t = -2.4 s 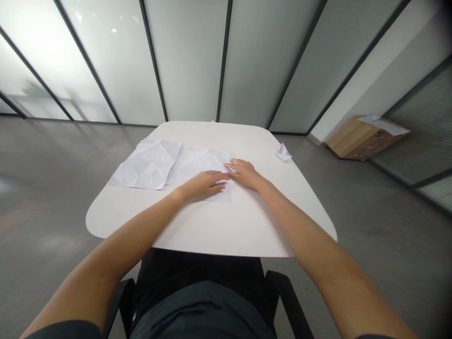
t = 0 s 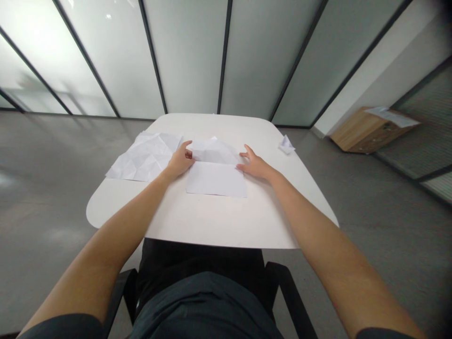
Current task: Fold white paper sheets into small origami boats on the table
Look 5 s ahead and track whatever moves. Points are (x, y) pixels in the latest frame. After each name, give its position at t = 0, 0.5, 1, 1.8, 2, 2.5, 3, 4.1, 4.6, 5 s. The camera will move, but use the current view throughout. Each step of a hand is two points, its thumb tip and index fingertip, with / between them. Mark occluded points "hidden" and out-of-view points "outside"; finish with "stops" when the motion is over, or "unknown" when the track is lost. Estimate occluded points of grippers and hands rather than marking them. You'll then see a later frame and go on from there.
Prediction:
white paper sheet: (216, 167) (217, 164) (218, 164) (220, 176) (220, 176) (217, 174) (218, 173) stops
left hand: (193, 162)/(192, 143) (194, 161)/(197, 157) (194, 162)/(198, 158) (192, 164)/(199, 164) (191, 164)/(199, 165) (198, 169)/(204, 161) (196, 185)/(205, 165) (210, 180)/(200, 176) (201, 181)/(194, 174) (198, 181)/(192, 174)
right hand: (237, 166)/(243, 144) (238, 165)/(246, 143) (241, 164)/(240, 162) (245, 164)/(237, 166) (234, 167)/(233, 164) (219, 178)/(214, 166) (220, 177)/(217, 165) (216, 180)/(215, 162) (234, 179)/(233, 158) (234, 179)/(232, 156)

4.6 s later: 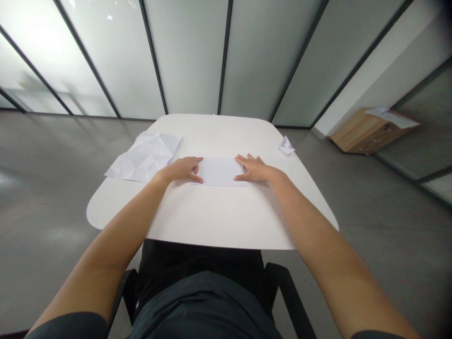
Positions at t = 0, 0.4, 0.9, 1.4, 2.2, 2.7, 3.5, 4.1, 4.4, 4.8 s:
left hand: (201, 182)/(194, 175) (198, 182)/(192, 175) (203, 171)/(200, 158) (204, 168)/(201, 151) (202, 166)/(203, 139) (209, 170)/(212, 165) (210, 172)/(213, 167) (210, 174)/(213, 167) (210, 174)/(215, 164) (210, 174)/(214, 162)
right hand: (234, 180)/(233, 159) (234, 180)/(232, 157) (219, 176)/(215, 166) (219, 175)/(215, 167) unknown

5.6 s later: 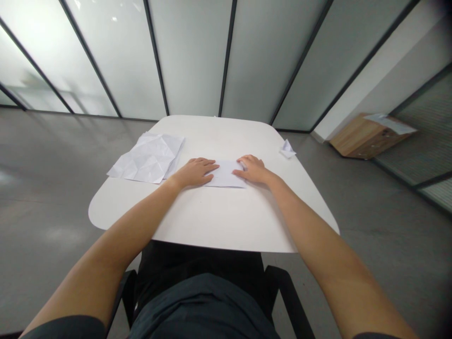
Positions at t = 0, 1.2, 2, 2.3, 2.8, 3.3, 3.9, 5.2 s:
right hand: (234, 171)/(236, 163) (233, 165)/(237, 149) (226, 172)/(221, 170) (227, 172)/(220, 170) (223, 171)/(217, 160) (222, 170)/(216, 160) (233, 175)/(228, 170) (223, 179)/(221, 170)

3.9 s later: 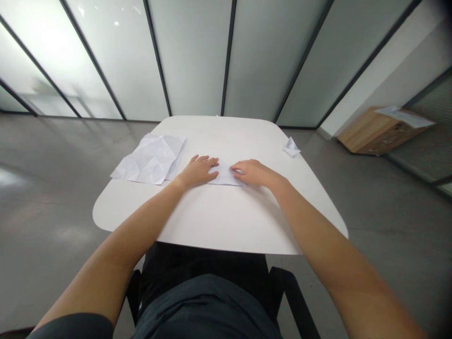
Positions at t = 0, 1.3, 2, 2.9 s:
left hand: (217, 173)/(219, 161) (215, 172)/(214, 169) (212, 174)/(212, 174) (206, 170)/(213, 167)
right hand: (235, 175)/(229, 170) (225, 179)/(222, 170) (228, 178)/(224, 175) (232, 170)/(225, 165)

